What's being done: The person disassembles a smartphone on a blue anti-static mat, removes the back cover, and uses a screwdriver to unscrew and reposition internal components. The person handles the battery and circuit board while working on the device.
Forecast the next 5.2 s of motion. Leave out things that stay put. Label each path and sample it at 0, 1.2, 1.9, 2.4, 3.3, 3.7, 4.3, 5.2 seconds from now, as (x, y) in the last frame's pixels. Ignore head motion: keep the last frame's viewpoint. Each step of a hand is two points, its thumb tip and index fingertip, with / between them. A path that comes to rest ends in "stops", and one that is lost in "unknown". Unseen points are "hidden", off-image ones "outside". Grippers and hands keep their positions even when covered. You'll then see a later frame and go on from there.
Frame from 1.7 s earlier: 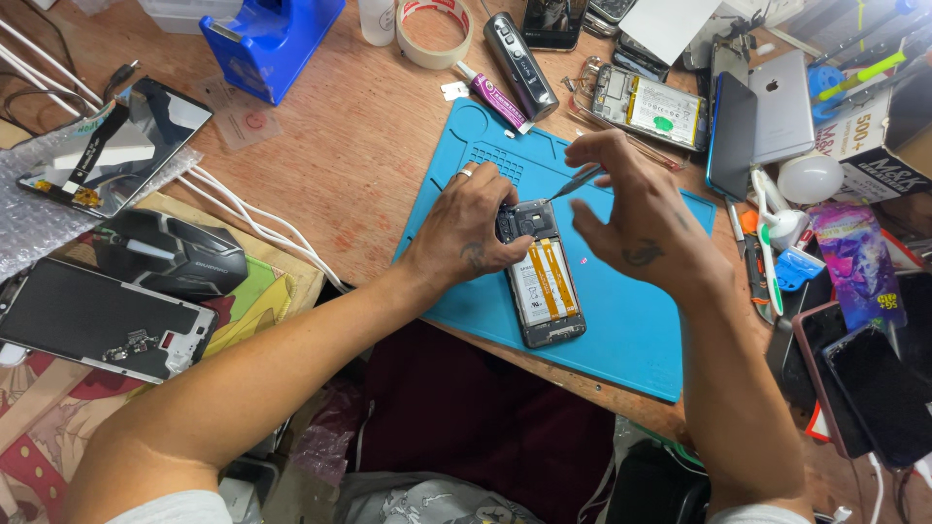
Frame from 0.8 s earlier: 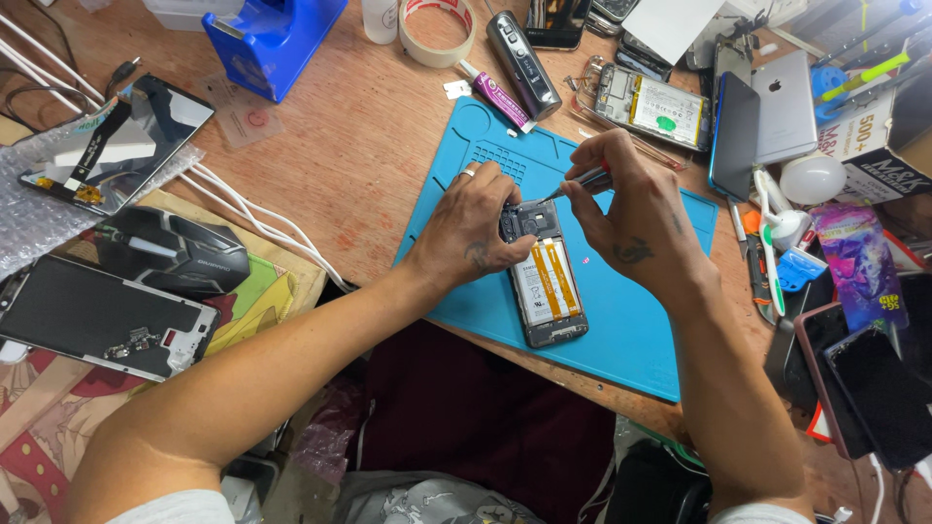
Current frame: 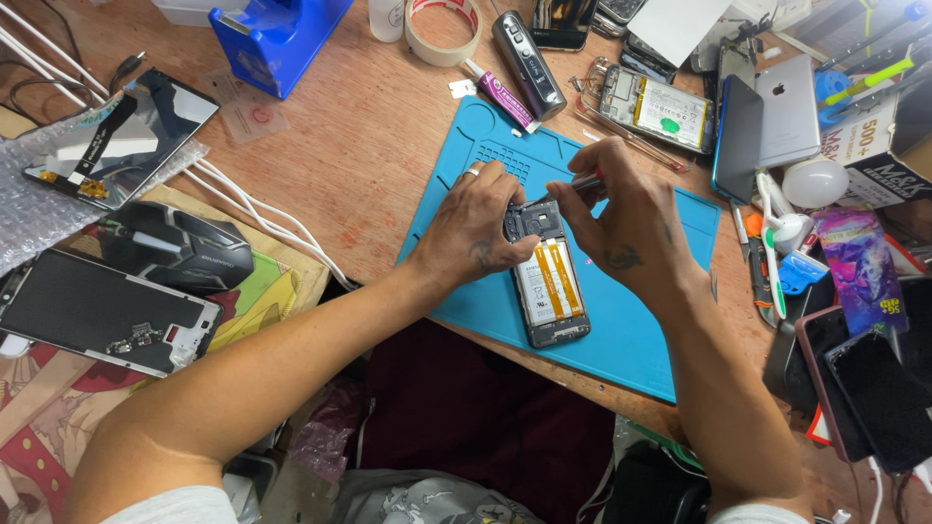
precision screwdriver with red cap: (581, 183) (587, 182) (673, 207) (601, 241) (561, 238) (546, 238) (525, 236) (618, 211)
black plastic motherboard cover: (536, 221) (537, 220) (540, 221) (537, 219) (533, 216) (534, 216) (528, 216) (471, 155)
left hand: (539, 245)/(510, 211) (534, 244)/(514, 212) (527, 205)/(517, 203) (520, 195)/(513, 203) (517, 191)/(513, 204) (516, 192)/(512, 205) (518, 190)/(515, 207) (449, 131)/(446, 138)
right hand: (552, 189)/(579, 170) (564, 193)/(585, 161) (659, 203)/(690, 173) (578, 242)/(607, 212) (555, 240)/(578, 208) (535, 242)/(559, 204) (536, 236)/(537, 195) (627, 222)/(647, 214)

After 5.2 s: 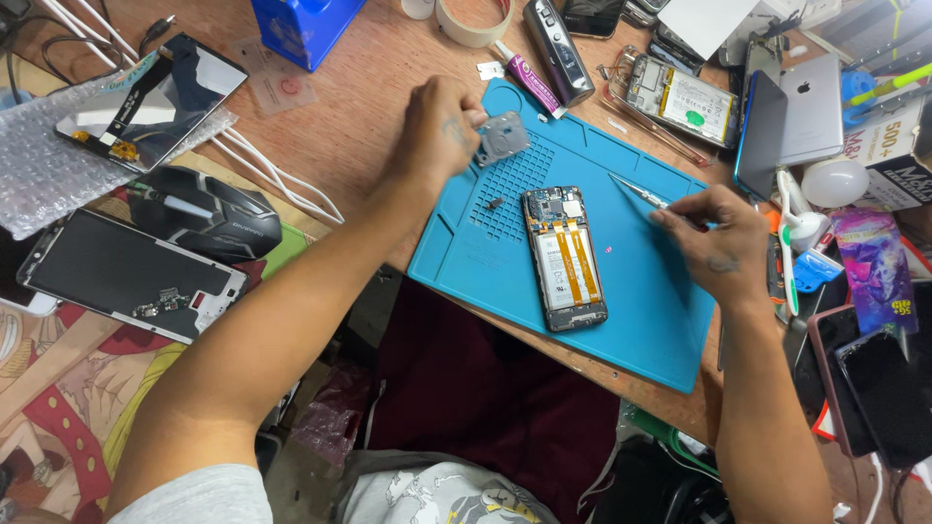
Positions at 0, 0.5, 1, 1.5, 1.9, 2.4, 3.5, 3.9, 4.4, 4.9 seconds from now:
precision screwdriver with red cap: (654, 201) (674, 186) stops
black plastic motherboard cover: (501, 138) (472, 125) (489, 123) (473, 129) stops
tiny dark phone component: (495, 202) (495, 202) (511, 195) (560, 159) hidden hidden hidden hidden hidden hidden
left hand: (481, 113)/(477, 120) (451, 106)/(441, 107) (475, 90)/(477, 95) (559, 157)/(566, 153) (537, 178)/(541, 173) (554, 200)/(550, 196) (572, 245)/(546, 190) (559, 241)/(547, 192) (564, 241)/(548, 192) (567, 242)/(550, 195)
right hand: (654, 215)/(674, 209) (559, 223)/(559, 208) (513, 202)/(514, 194) (566, 166)/(573, 158) (612, 202)/(615, 193) (612, 210)/(621, 192) (561, 247)/(586, 206) (569, 264)/(589, 204) (585, 245)/(606, 195) (674, 211)/(694, 185)

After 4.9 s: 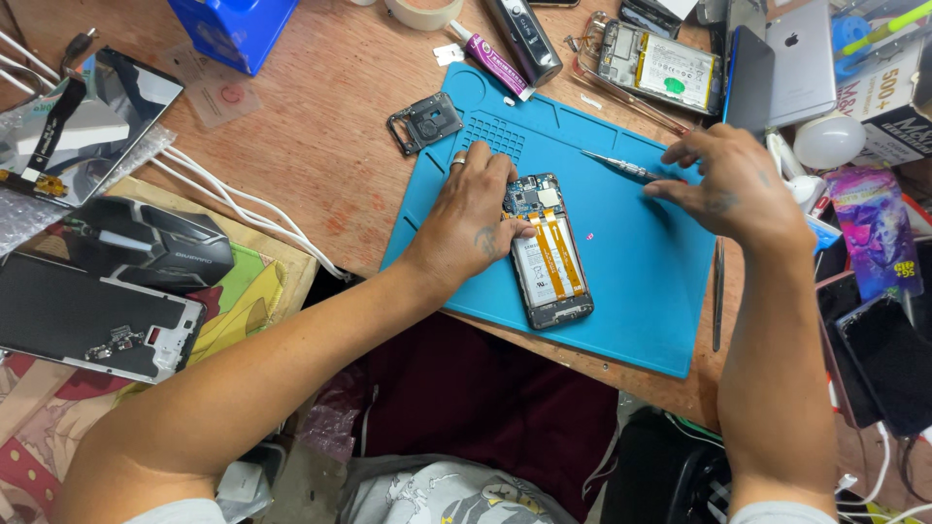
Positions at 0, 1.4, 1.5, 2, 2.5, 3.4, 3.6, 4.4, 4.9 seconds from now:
precision screwdriver with red cap: (636, 172) (607, 215) (605, 214) (593, 211) (571, 210) (596, 199) (593, 204) (609, 214) (652, 207)
right hand: (647, 188)/(667, 158) (618, 204)/(618, 196) (618, 206)/(618, 197) (591, 192)/(608, 189) (571, 214)/(578, 159) (587, 209)/(599, 160) (589, 212)/(594, 181) (577, 210)/(595, 179) (638, 204)/(650, 181)

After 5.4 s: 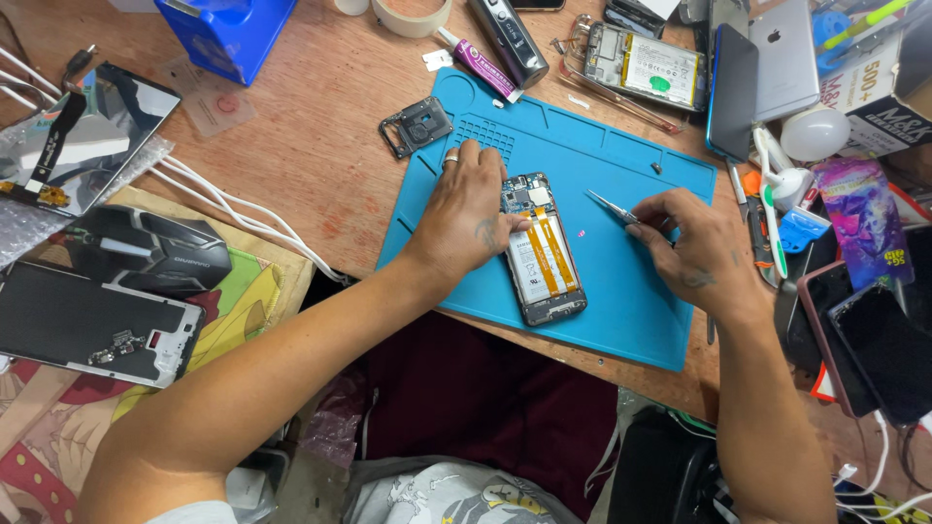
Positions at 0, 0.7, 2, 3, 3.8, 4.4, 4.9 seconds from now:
precision screwdriver with red cap: (626, 217) (629, 156) stops
right hand: (633, 230)/(641, 213) (650, 168)/(658, 155) (526, 174)/(521, 166) (556, 167)/(542, 157) (562, 169)/(558, 163) (547, 179)/(530, 168) (539, 180)/(525, 170)

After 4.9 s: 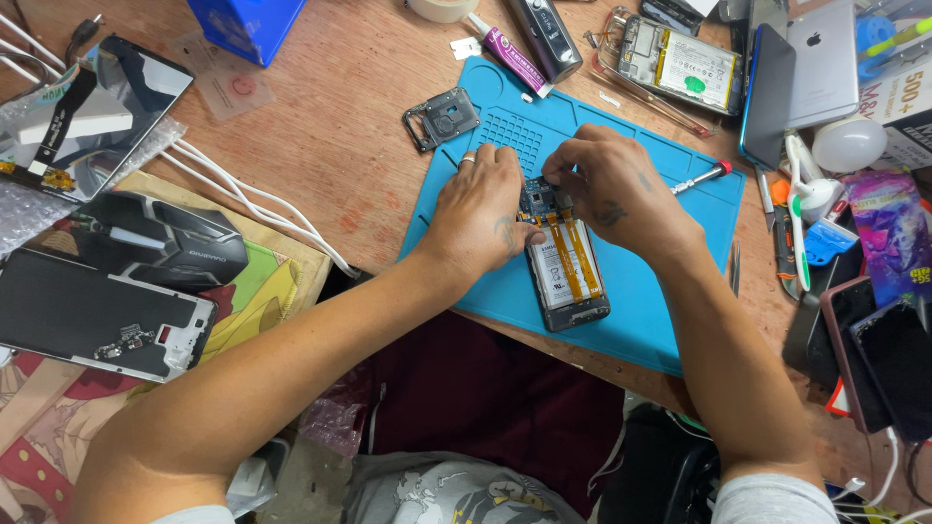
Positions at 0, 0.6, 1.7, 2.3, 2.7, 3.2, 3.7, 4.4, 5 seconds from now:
opened smartphone with orange flex cables: (564, 255) (562, 254) (553, 239) (571, 255) stops
tiny dark phone component: hidden hidden hidden (592, 156) (580, 176) (576, 178) (577, 176) (579, 173) hidden
left hand: (543, 242)/(510, 180) (543, 243)/(509, 182) (574, 312)/(580, 305) (563, 243)/(551, 240) (531, 210)/(525, 180) (527, 211)/(526, 180) stops
right hand: (567, 183)/(553, 173) (558, 181)/(562, 170) (513, 174)/(512, 158) (596, 154)/(594, 151) (590, 182)/(587, 175) (582, 185)/(583, 177) (585, 183)/(589, 174) (588, 178)/(584, 171) (581, 182)/(584, 176)

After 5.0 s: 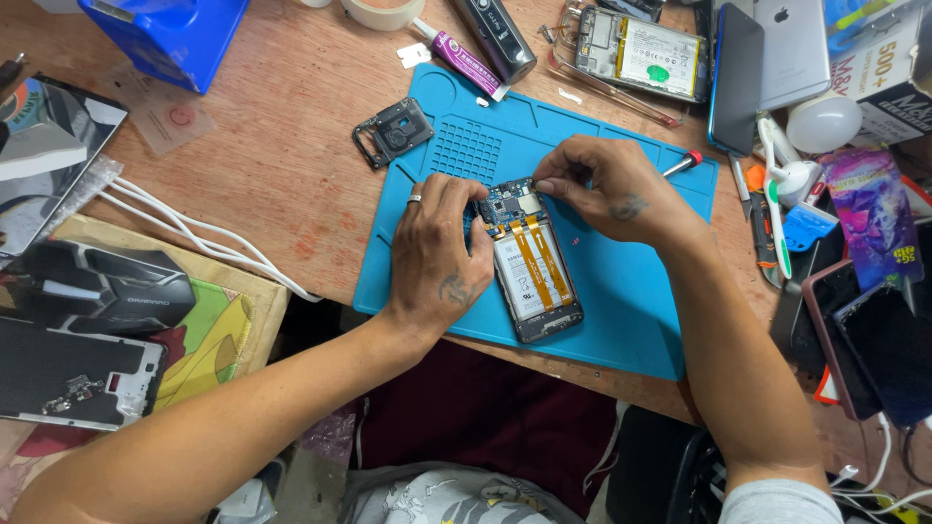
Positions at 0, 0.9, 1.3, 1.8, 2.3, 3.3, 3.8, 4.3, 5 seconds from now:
left hand: (478, 224)/(478, 196) (478, 225)/(477, 198) (478, 226)/(477, 197) (477, 230)/(479, 197) (480, 228)/(479, 196) (481, 228)/(479, 198) (479, 226)/(477, 198) (496, 223)/(478, 201) (497, 224)/(490, 194)

